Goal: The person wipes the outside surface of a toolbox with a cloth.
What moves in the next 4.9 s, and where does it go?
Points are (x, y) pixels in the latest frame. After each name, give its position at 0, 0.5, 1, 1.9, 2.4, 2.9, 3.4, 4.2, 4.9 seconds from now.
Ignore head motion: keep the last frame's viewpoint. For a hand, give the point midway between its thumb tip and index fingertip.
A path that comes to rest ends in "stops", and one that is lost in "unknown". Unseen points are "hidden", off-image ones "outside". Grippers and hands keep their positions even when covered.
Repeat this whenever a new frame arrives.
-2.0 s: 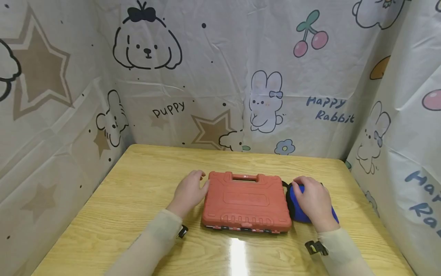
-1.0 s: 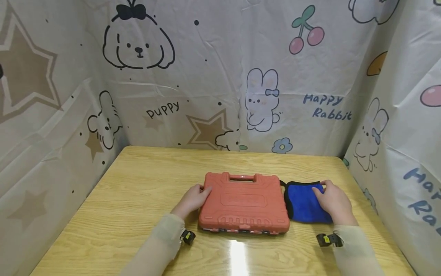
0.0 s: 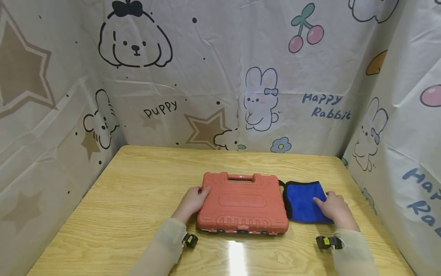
blue cloth with black trim: (306, 202) (306, 202) (307, 202) (308, 185) (301, 178) (280, 177) (267, 176) (270, 191) (269, 212)
right hand: (314, 193) (313, 201) (311, 196) (305, 176) (297, 166) (272, 167) (259, 179) (259, 198) (256, 221)

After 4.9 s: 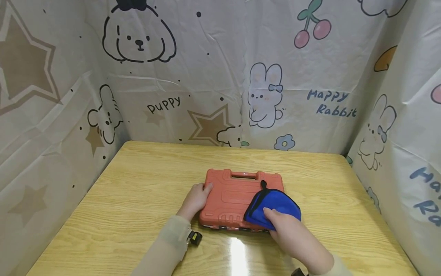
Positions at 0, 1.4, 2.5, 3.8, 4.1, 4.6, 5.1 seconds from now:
blue cloth with black trim: (272, 209) (271, 178) (259, 205) (257, 183) (255, 177) (247, 175) (244, 194)
right hand: (259, 218) (253, 181) (245, 213) (243, 186) (239, 178) (229, 178) (229, 202)

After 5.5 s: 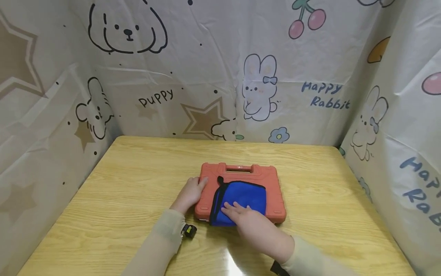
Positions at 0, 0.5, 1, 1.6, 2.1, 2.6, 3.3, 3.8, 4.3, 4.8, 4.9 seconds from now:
blue cloth with black trim: (239, 202) (237, 197) (233, 184) (229, 174) (224, 169) (225, 177) (226, 200) (227, 210) (228, 210) (234, 193) (236, 188)
right hand: (225, 213) (223, 205) (218, 191) (211, 180) (208, 174) (211, 185) (214, 211) (218, 218) (220, 219) (231, 191) (236, 182)

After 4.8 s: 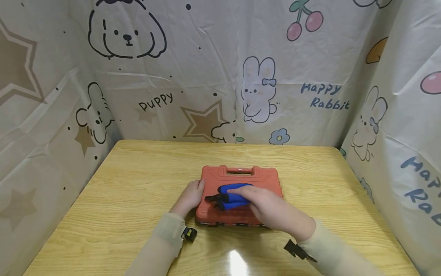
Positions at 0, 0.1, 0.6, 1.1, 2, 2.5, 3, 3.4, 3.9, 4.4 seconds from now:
blue cloth with black trim: (234, 196) (236, 192) (252, 165) (249, 152) (225, 151) (214, 158) (208, 163) (208, 164) (214, 163) (221, 163)
right hand: (232, 194) (237, 185) (252, 152) (249, 141) (223, 142) (213, 156) (207, 162) (206, 160) (213, 163) (219, 166)

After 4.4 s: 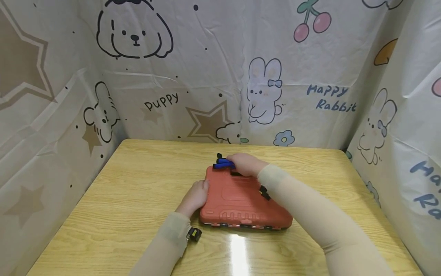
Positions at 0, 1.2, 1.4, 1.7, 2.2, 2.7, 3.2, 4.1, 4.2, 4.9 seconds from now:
blue cloth with black trim: (225, 163) (253, 164) (259, 164) (267, 164) (281, 172) (287, 180) (292, 195) (297, 217) (298, 219) (297, 229)
right hand: (223, 166) (250, 163) (257, 164) (265, 165) (274, 169) (279, 176) (282, 191) (288, 215) (289, 216) (284, 225)

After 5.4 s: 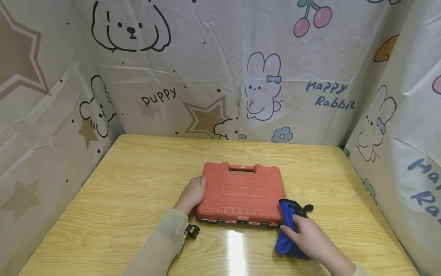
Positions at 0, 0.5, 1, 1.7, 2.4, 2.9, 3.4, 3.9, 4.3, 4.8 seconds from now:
blue cloth with black trim: (291, 229) (286, 234) (277, 236) (258, 236) (237, 238) (222, 237) (210, 235) (206, 235) (211, 241) (217, 231)
right hand: (279, 226) (273, 229) (264, 230) (245, 229) (224, 230) (211, 227) (198, 227) (195, 228) (201, 234) (213, 225)

